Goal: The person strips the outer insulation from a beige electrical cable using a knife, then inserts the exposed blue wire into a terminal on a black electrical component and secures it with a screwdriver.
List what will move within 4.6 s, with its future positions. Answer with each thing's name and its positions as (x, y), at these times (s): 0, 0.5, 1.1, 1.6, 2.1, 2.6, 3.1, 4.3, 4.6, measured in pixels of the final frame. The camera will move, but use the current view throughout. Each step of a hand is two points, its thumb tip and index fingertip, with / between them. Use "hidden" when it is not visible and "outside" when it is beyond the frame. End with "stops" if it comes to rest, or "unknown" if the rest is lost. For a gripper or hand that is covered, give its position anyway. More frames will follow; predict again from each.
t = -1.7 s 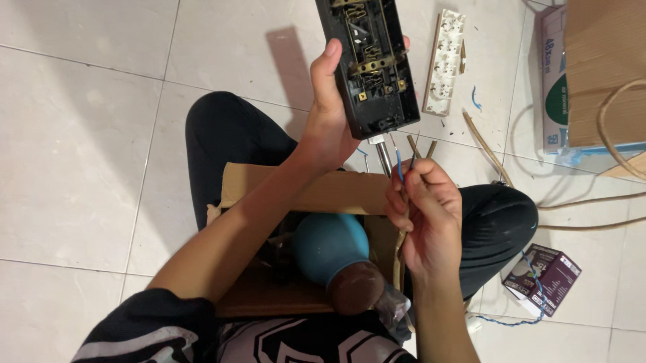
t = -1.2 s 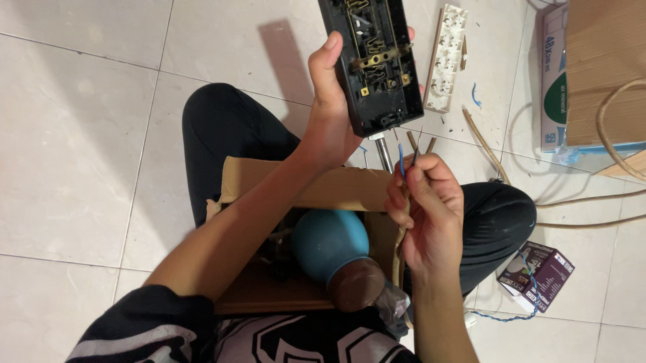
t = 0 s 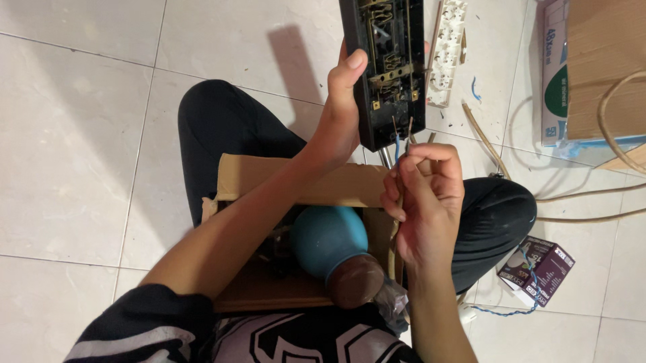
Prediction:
black power strip base: (385, 69) (380, 69) (378, 75) (378, 74) (376, 73) (390, 62) (400, 65) (393, 66) (396, 69)
beige electrical cable: (396, 226) (402, 220) (390, 216) (389, 215) (389, 211) (390, 201) (392, 196) (386, 196) (386, 193)
left hand: (361, 54)/(393, 30) (341, 54)/(403, 30) (342, 56)/(401, 47) (413, 112)/(395, 53) (395, 112)/(390, 51) (402, 117)/(384, 39) (405, 129)/(388, 39) (400, 125)/(368, 32) (400, 126)/(369, 34)
right hand: (408, 163)/(416, 154) (418, 157)/(421, 149) (399, 143)/(414, 151) (395, 148)/(406, 150) (398, 144)/(377, 153) (411, 129)/(394, 143) (404, 121)/(411, 117) (424, 115)/(420, 119) (412, 114)/(410, 116)

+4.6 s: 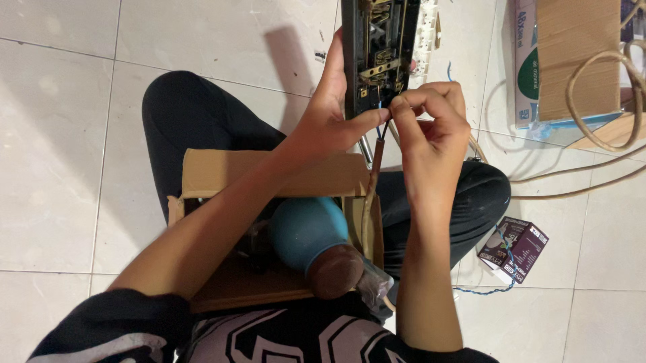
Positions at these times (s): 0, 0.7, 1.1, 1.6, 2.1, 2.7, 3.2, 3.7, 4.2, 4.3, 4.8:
black power strip base: (378, 54) (372, 52) (366, 51) (378, 59) (383, 63) (382, 66) (384, 67) (381, 66) (375, 62) stops
beige electrical cable: (372, 184) (374, 181) (399, 188) (401, 189) (400, 187) (395, 191) (388, 193) (389, 194) (392, 185) stops
left hand: (385, 114)/(350, 18) (385, 105)/(361, 23) (376, 64)/(357, 13) (310, 45)/(369, 16) (324, 50)/(381, 27) (393, 105)/(366, 18) (391, 106)/(354, 22) (385, 113)/(349, 27) (387, 101)/(354, 13) (387, 103)/(353, 16) (383, 98)/(347, 13)
right hand: (396, 101)/(395, 104) (384, 129)/(413, 98) (400, 132)/(408, 110) (401, 130)/(404, 113) (401, 129)/(407, 109) (404, 135)/(427, 130) (396, 136)/(416, 138) (391, 134)/(410, 138) (392, 129)/(391, 144) (393, 131)/(392, 145) (394, 127)/(398, 142)

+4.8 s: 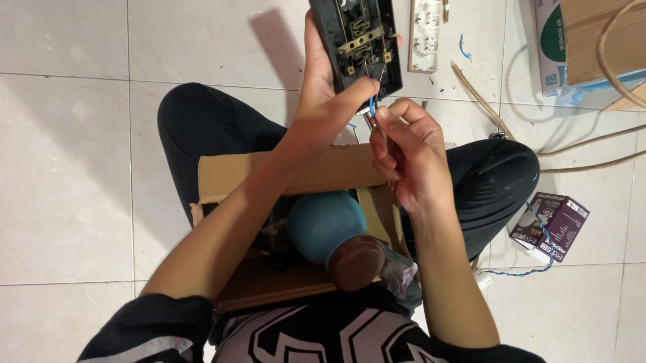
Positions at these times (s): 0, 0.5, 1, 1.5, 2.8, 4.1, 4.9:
beige electrical cable: (391, 169) (392, 165) (393, 170) (385, 174) (383, 171) (378, 163) (372, 169)
left hand: (371, 81)/outside (383, 83)/(339, 1) (377, 79)/(338, 1) (372, 76)/(345, 9) (378, 89)/(341, 14) (376, 92)/(345, 15) (376, 92)/(339, 6)
right hand: (385, 111)/(391, 127) (383, 109)/(392, 130) (380, 113)/(393, 127) (373, 116)/(386, 133) (381, 112)/(391, 132) (381, 116)/(385, 138) (377, 115)/(381, 139)

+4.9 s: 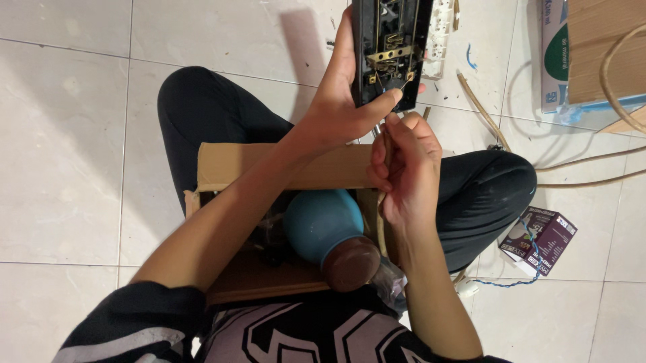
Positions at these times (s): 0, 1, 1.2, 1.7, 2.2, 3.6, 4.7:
black power strip base: (390, 52) (375, 45) (378, 50) (375, 49) (386, 62) (392, 61) (381, 59)
beige electrical cable: (388, 169) (410, 178) (414, 179) (410, 179) (402, 190) (402, 186) (390, 174)
left hand: (398, 91)/(371, 1) (390, 76)/(368, 19) (395, 83)/(372, 17) (390, 73)/(370, 18) (418, 157)/(395, 62) (416, 140)/(382, 44) (404, 99)/(358, 12)
right hand: (398, 115)/(400, 139) (440, 88)/(419, 91) (440, 86)/(420, 91) (433, 88)/(414, 88) (426, 105)/(414, 93) (412, 150)/(404, 142) (391, 148)/(375, 155)

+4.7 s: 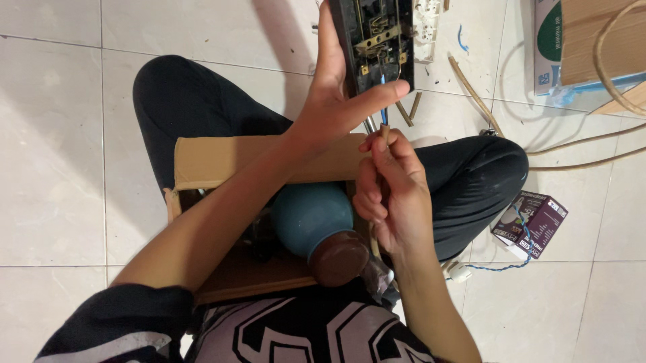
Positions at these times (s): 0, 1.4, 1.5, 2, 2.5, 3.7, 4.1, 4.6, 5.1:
black power strip base: (373, 42) (363, 34) (363, 34) (359, 31) (366, 27) (371, 29) stops
left hand: (399, 86)/outside (308, 12)/outside (307, 18)/outside (304, 9)/outside (358, 31)/outside (379, 74)/outside (381, 77)/outside (383, 74)/outside (385, 73)/outside
right hand: (386, 139)/(369, 147) (399, 142)/(379, 156) (398, 141)/(378, 155) (395, 139)/(377, 153) (393, 130)/(373, 145) (387, 131)/(368, 144) (388, 131)/(368, 144) (400, 122)/(369, 139) (399, 119)/(372, 142)

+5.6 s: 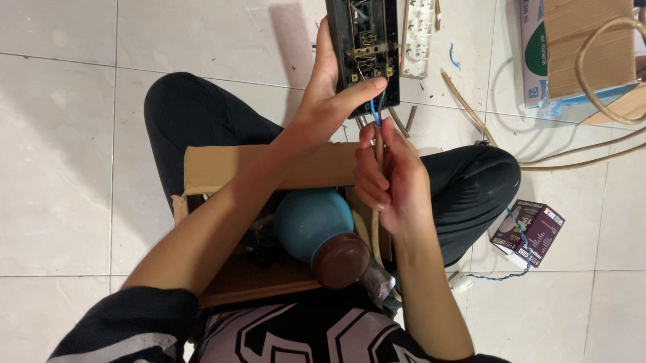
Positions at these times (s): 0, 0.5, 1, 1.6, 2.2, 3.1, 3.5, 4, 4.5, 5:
black power strip base: (364, 48) (370, 50) (369, 53) (370, 53) (366, 56) (365, 59) (368, 61) (363, 59) stops
left hand: (379, 82)/(344, 6) (376, 105)/(349, 9) (377, 102)/(350, 12) (377, 100)/(347, 7) (378, 97)/(351, 16) (370, 100)/(350, 17) (378, 98)/(348, 20) (375, 95)/(349, 25) stops
right hand: (395, 124)/(367, 144) (393, 120)/(381, 152) (389, 121)/(382, 153) (389, 121)/(373, 145) (390, 124)/(373, 148) (390, 125)/(375, 149) (388, 126)/(373, 150) (394, 125)/(378, 149) (392, 128)/(374, 151) (383, 122)/(369, 147)

